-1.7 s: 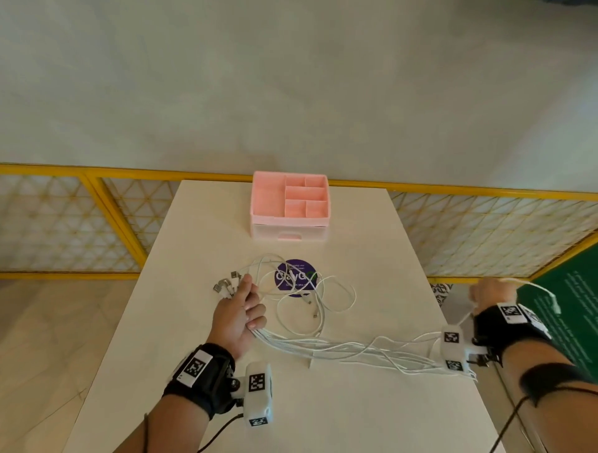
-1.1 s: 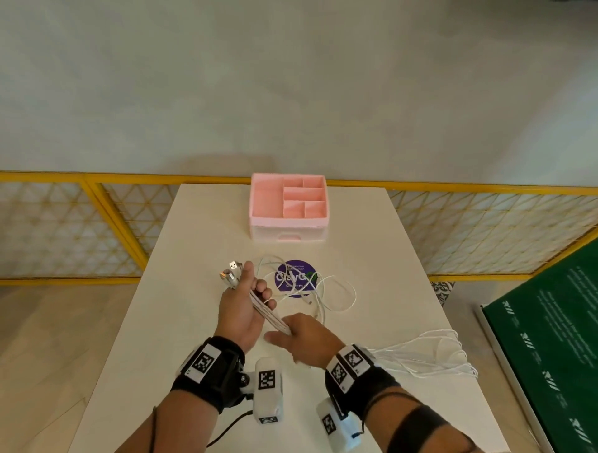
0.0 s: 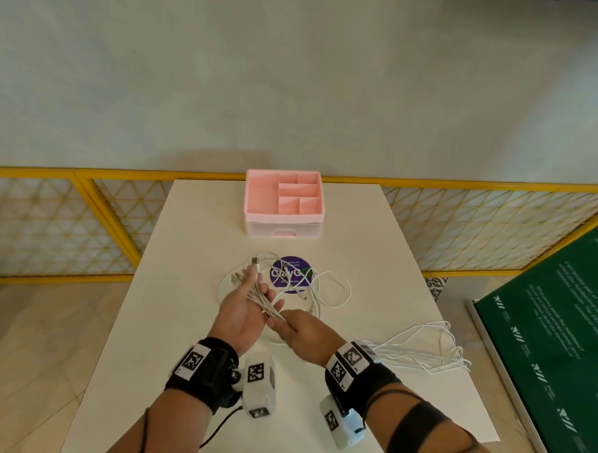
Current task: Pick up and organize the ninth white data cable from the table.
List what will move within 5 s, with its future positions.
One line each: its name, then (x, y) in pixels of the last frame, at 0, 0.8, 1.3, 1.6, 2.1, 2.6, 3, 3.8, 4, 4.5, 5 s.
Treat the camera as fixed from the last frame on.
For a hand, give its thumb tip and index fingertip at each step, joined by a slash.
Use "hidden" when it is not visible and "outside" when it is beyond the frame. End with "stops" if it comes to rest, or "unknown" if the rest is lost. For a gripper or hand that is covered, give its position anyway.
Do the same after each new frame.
bundle of white data cables: (322, 341) (338, 316) (307, 349) (299, 349) (317, 330) (307, 319) (325, 327) (322, 348) (306, 357) (303, 359) (307, 345)
white data cable: (294, 299) (294, 299) (294, 299) (276, 295) (275, 294) (287, 307) (300, 308) (281, 317) (281, 340) (269, 324) (288, 376)
left hand: (253, 267)/(261, 284) (230, 266)/(224, 288) (234, 276)/(230, 301) (232, 274)/(230, 303) (249, 254)/(270, 263) (232, 254)/(242, 265) (233, 252)/(241, 271) (280, 274)/(284, 278) (297, 289)/(303, 295) (280, 290)/(287, 293) (272, 279)/(269, 270)
right hand: (269, 319)/(284, 336) (403, 303)/(415, 316) (295, 288)/(299, 275) (297, 249)/(292, 252) (287, 270)/(279, 262) (312, 323)/(315, 325) (342, 312)/(347, 318) (299, 323)/(287, 323) (296, 281)/(286, 292) (291, 256)/(280, 260) (274, 320)/(279, 334)

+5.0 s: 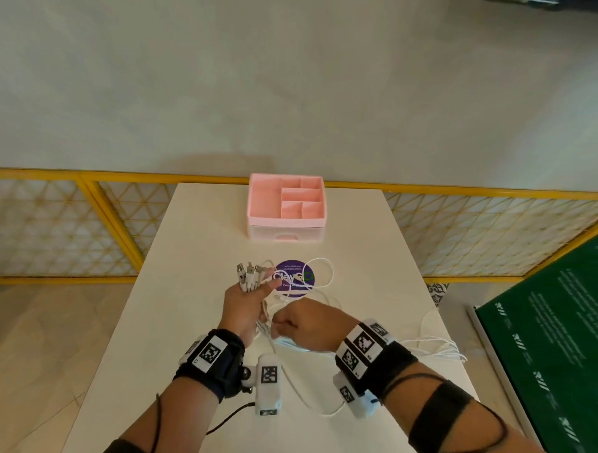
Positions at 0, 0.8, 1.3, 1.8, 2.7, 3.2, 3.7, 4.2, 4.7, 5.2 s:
bundle of white data cables: (308, 348) (334, 340) (323, 345) (337, 343) (305, 323) (336, 320) (344, 313) (329, 339) (272, 326) (268, 323)
white data cable: (292, 378) (329, 365) (295, 315) (407, 322) hidden hidden hidden hidden hidden hidden
left hand: (275, 282)/(272, 273) (260, 272)/(262, 268) (276, 277)/(276, 274) (249, 282)/(252, 278) (256, 266)/(245, 278) (241, 267)/(235, 278) (225, 263)/(223, 280) (235, 264)/(236, 279) (229, 265)/(244, 278) (242, 283)/(240, 290)
right hand: (276, 323)/(281, 337) (371, 334)/(363, 329) (290, 298)/(289, 309) (509, 276)/(501, 273) (292, 330)/(312, 340) (397, 327)/(415, 336) (460, 300)/(468, 317) (360, 364)/(371, 316) (260, 332)/(277, 341) (256, 324)/(271, 336)

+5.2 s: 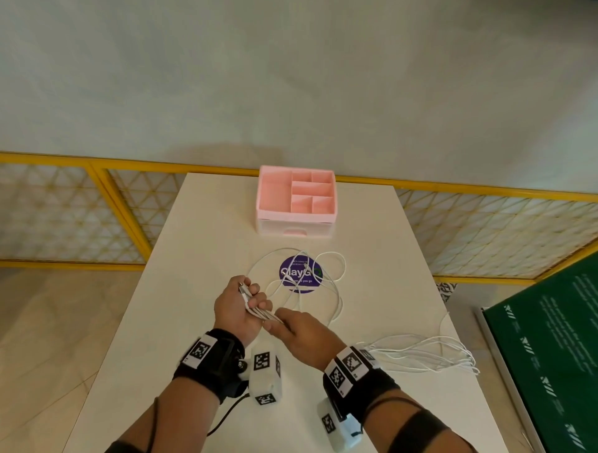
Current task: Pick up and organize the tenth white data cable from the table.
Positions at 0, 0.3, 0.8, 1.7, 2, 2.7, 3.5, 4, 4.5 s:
bundle of white data cables: (276, 319) (275, 307) (316, 348) (302, 370) (318, 361) (323, 367) (318, 369) (337, 323) (340, 342)
white data cable: (323, 268) (323, 268) (323, 268) (323, 268) (319, 283) (321, 288) (301, 275) (325, 286) (348, 288)
left hand: (250, 277)/(248, 285) (251, 271)/(270, 283) (260, 284)/(253, 293) (271, 312)/(261, 319) (275, 295)/(270, 304) (285, 293)/(279, 303) (291, 288)/(295, 295) (267, 252)/(274, 256) (279, 274)/(284, 269)
right hand: (264, 321)/(279, 333) (273, 307)/(279, 327) (307, 352)/(329, 359) (304, 336)/(308, 319) (314, 311)/(314, 310) (316, 316)/(314, 318) (299, 302)/(307, 301) (350, 308)/(355, 322) (406, 272)/(393, 267)

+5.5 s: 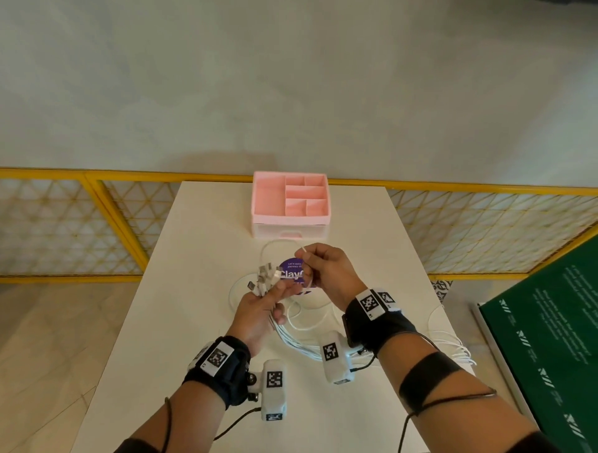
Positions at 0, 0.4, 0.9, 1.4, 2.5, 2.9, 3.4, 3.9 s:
bundle of white data cables: (313, 351) (330, 334) (337, 340) (317, 338) (306, 341) (312, 359) (276, 309) (293, 297)
white data cable: (304, 304) (362, 293) (390, 299) (405, 288) (402, 288) (404, 289) (400, 289) (410, 301)
left hand: (282, 282)/(291, 283) (252, 271)/(261, 272) (258, 271)/(268, 272) (288, 276)/(296, 283) (298, 279)/(298, 294) (295, 304)/(302, 302) (263, 268)/(254, 277) (274, 268)/(279, 276)
right hand: (303, 255)/(298, 259) (304, 316)/(307, 321) (366, 337)/(373, 342) (293, 267)/(287, 264) (282, 254)/(269, 252) (273, 276)/(277, 289) (271, 310)/(282, 324) (288, 299)/(290, 313)

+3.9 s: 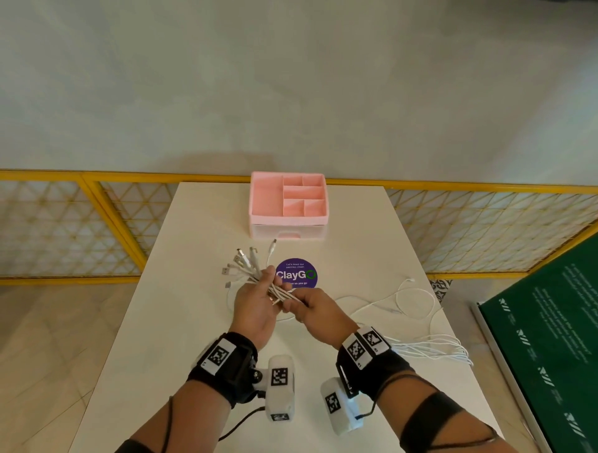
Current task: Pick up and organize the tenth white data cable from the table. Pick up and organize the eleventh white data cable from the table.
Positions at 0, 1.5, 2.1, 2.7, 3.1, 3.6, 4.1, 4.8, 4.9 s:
bundle of white data cables: (290, 298) (353, 314) (333, 336) (298, 350) (317, 361) (295, 361) (309, 346) (318, 338) (320, 336)
white data cable: (338, 300) (338, 300) (338, 300) (338, 300) (338, 300) (273, 300) (294, 275) (315, 311) (320, 311)
left hand: (271, 269)/(276, 277) (230, 264)/(234, 272) (245, 265)/(251, 275) (246, 282)/(239, 295) (257, 288)/(249, 301) (253, 290)/(254, 307) (267, 271)/(272, 276) (249, 266)/(251, 266) (243, 265)/(245, 265)
right hand: (285, 300)/(287, 314) (491, 331)/(484, 337) (313, 332)/(320, 280) (283, 358)/(301, 363) (293, 326)/(307, 343) (293, 301)/(288, 302) (279, 306)/(274, 298) (344, 332)/(353, 336) (354, 325)/(362, 331)

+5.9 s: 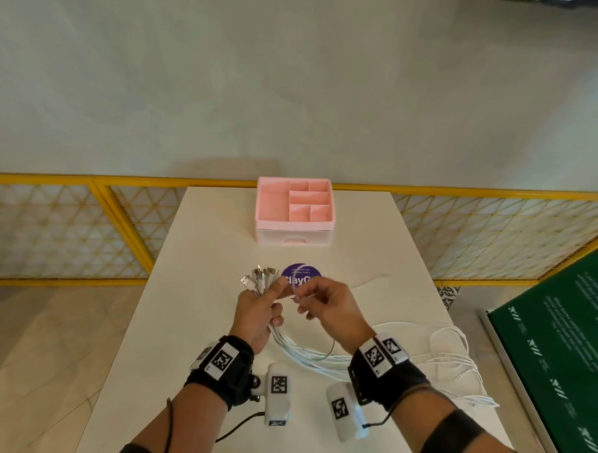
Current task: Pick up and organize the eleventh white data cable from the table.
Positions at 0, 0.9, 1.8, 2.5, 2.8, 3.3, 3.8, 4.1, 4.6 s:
bundle of white data cables: (332, 366) (335, 373) (342, 373) (340, 361) (350, 364) (346, 355) (331, 339) (298, 324) (342, 315)
white data cable: (332, 322) (330, 299) (334, 310) (368, 344) (371, 306) hidden hidden hidden hidden
left hand: (284, 280)/(285, 284) (276, 305)/(276, 308) (284, 293)/(285, 297) (268, 282)/(271, 287) (272, 282)/(275, 289) (267, 271)/(271, 286) (248, 266)/(248, 281) (264, 260)/(265, 276) (233, 253)/(235, 272)
right hand: (303, 302)/(299, 296) (408, 264)/(402, 259) (370, 289)/(381, 277) (370, 315)/(384, 333) (429, 260)/(450, 293) (350, 307)/(358, 312) (323, 350)/(337, 340) (278, 329)/(288, 330) (401, 335)/(415, 345)

